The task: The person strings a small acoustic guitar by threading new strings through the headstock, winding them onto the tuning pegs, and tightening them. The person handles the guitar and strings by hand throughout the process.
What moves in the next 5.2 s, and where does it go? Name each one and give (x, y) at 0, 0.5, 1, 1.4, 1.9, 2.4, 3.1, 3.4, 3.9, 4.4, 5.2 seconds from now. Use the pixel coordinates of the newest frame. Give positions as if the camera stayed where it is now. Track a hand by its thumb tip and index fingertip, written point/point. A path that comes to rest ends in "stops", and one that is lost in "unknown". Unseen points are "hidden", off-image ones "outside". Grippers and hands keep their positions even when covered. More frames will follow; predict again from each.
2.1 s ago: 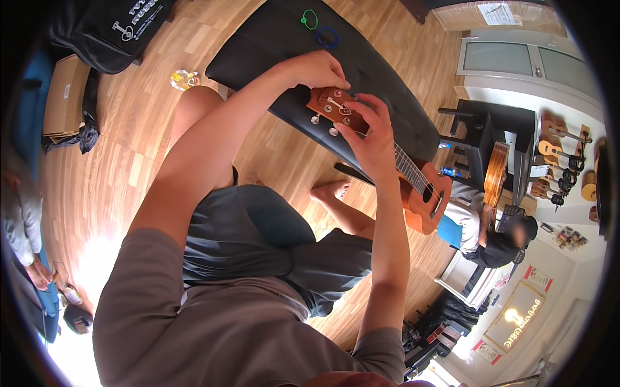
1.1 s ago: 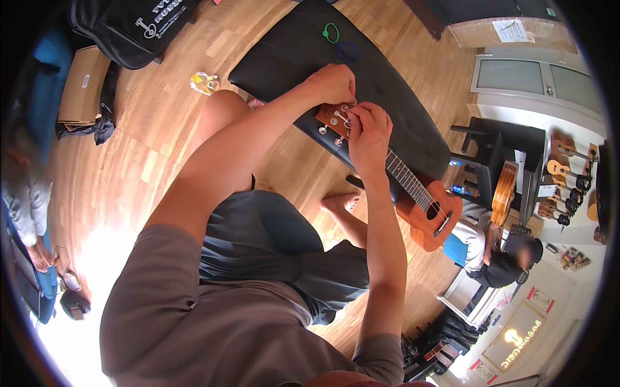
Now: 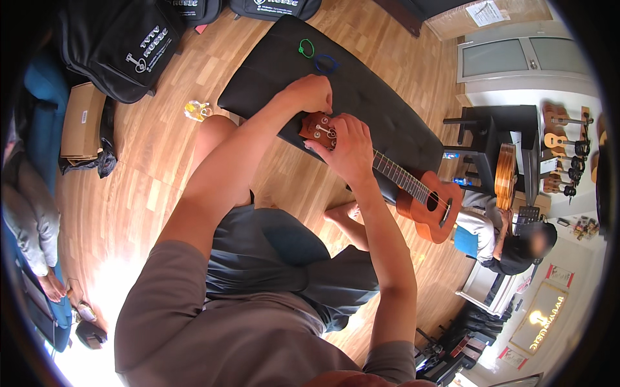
small brown ukulele: (407, 182) (410, 196) (409, 195) (410, 195) (419, 191) (415, 178) (416, 173) (416, 173) (415, 174) (413, 173) (399, 169)
left hand: (327, 112)/(324, 108) (329, 120)/(324, 112) (326, 120)/(323, 114) (323, 119)/(320, 115) (345, 105)/(344, 112) (346, 107)/(342, 109) (355, 105)/(346, 109) (357, 105)/(349, 106) (352, 103)/(349, 105) (348, 104)/(348, 103) (356, 107)/(360, 107)
right hand: (310, 145)/(332, 123) (309, 151)/(331, 133) (310, 157)/(328, 139) (315, 159)/(328, 137) (335, 154)/(352, 134) (336, 142)/(352, 124) (337, 139)/(354, 122) (339, 138)/(356, 122) (337, 138)/(354, 122) (335, 140)/(352, 124) (340, 148)/(357, 129)

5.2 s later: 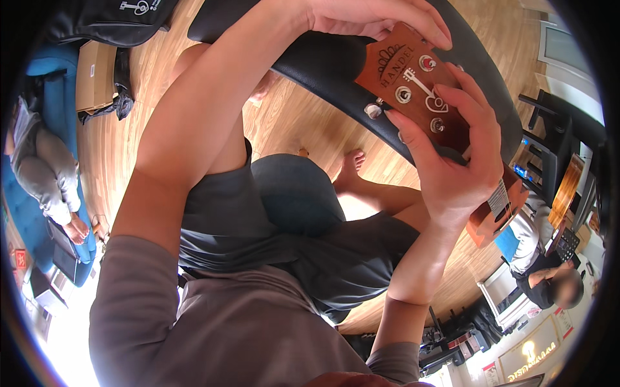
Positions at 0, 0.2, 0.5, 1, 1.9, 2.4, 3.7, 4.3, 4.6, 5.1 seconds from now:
small brown ukulele: (496, 193) (496, 197) (500, 204) (499, 201) (496, 193) (494, 190) (504, 197) (497, 184) (498, 184) (492, 176)
red ukulele string: (429, 64) (429, 64) (429, 64) (429, 64) (407, 70) (419, 64) (410, 68) (440, 43) (425, 43) (417, 37)
left hand: (443, 43)/(447, 46) (433, 43)/(442, 44) (433, 37)/(450, 43) (436, 49)/(436, 50) (414, 14)/(404, 34) (419, 12)/(406, 35) (419, 13)/(405, 27) (413, 5)/(401, 17) (409, 50)/(414, 36) (407, 37)/(405, 33)
right hand: (402, 113)/(441, 88) (401, 116)/(439, 92) (404, 119)/(443, 94) (404, 121)/(441, 98) (417, 89)/(425, 80) (435, 68)/(437, 70) (423, 75)/(426, 69) (456, 47)/(459, 51) (437, 52)/(439, 54) (428, 42)/(431, 43)

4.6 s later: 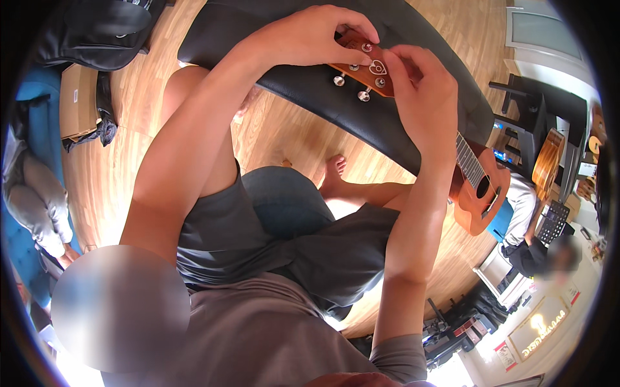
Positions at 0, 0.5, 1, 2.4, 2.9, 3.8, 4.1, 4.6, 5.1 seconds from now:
red ukulele string: (380, 48) (372, 44) (396, 51) (384, 45) (390, 35) (471, 157) (467, 176) (412, 229) (372, 277)
left hand: (368, 56)/(372, 43) (365, 45)/(364, 41) (371, 56)/(382, 46) (363, 41)/(369, 38) (353, 11)/(359, 9) (397, 107)/(409, 104) (368, 153)/(378, 144) (256, 157)/(269, 143) (338, 284)/(353, 268)
right hand: (391, 55)/(394, 55) (384, 46)/(387, 47) (405, 50)/(407, 51) (401, 53)/(403, 52) (407, 66)/(413, 62) (507, 209)/(506, 208) (509, 213)/(509, 211) (465, 287)/(461, 279) (397, 312)/(392, 298)

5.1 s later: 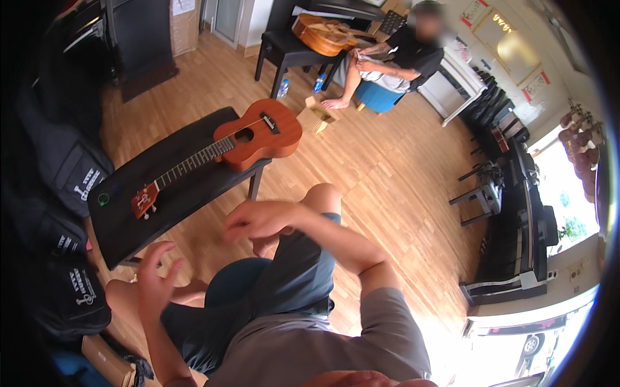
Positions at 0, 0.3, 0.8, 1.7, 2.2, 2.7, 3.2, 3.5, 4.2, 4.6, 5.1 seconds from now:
red ukulele string: (203, 244) (210, 247) (213, 249) (217, 254) (207, 252) (202, 247) (207, 248) (207, 248) (204, 249) (202, 249) (200, 246)
left hand: (181, 261)/(174, 249) (201, 254)/(205, 255) (221, 259)/(219, 259) (220, 260)/(223, 255) (201, 252)/(204, 252) (195, 244)/(201, 243) (198, 244)/(203, 247) (198, 244)/(203, 246) (196, 242)/(199, 239) (191, 241)/(197, 242) (194, 246)/(195, 247)
right hand: (228, 236)/(238, 237) (221, 239)/(230, 255) (213, 245)/(208, 241) (203, 235)/(200, 234) (208, 249)/(212, 261) (204, 240)/(203, 249) (208, 245)/(209, 248) (209, 244)/(211, 247) (208, 249)/(204, 247) (204, 244)/(202, 241) (206, 244)/(204, 240)

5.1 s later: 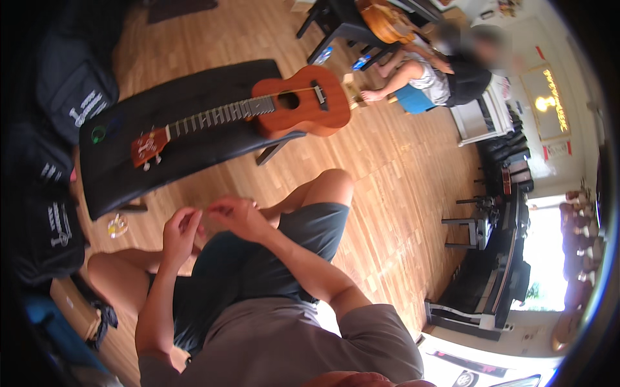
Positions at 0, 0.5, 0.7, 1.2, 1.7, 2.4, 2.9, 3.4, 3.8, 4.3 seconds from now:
red ukulele string: (205, 216) (197, 224) (201, 233) (203, 217) (210, 202) (205, 199) (207, 208) (211, 206) (202, 199) (204, 199)
left hand: (197, 214)/(198, 214) (192, 213)/(194, 214) (196, 215)/(200, 218) (195, 212)/(202, 213) (196, 212)/(199, 208) (204, 212)/(207, 205) (200, 212)/(203, 198) (212, 224)/(206, 202) (183, 202)/(194, 198) (182, 202)/(195, 197)
right hand: (213, 216)/(211, 210) (215, 230)/(202, 226) (212, 236)/(202, 232) (213, 218)/(213, 209) (222, 197)/(216, 195) (214, 200)/(211, 199) (214, 201)/(211, 200) (218, 197)/(215, 194) (216, 192)/(213, 190) (222, 193)/(219, 195)

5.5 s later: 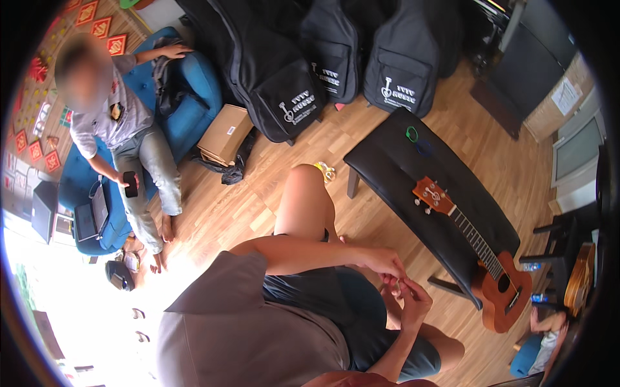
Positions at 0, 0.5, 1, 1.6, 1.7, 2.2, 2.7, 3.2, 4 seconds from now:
left hand: (405, 277)/(400, 284) (401, 276)/(397, 281) (398, 278)/(396, 281) (406, 276)/(401, 283) (408, 274)/(403, 282) (405, 275)/(399, 280) (410, 277)/(411, 278) (411, 275)/(412, 275) (400, 263)/(403, 267)
right hand: (402, 285)/(406, 278) (397, 289)/(399, 279) (399, 288)/(402, 279) (404, 286)/(408, 279) (404, 285)/(409, 279) (406, 283)/(410, 276) (423, 280)/(423, 277) (416, 279)/(410, 277) (412, 273)/(413, 264)

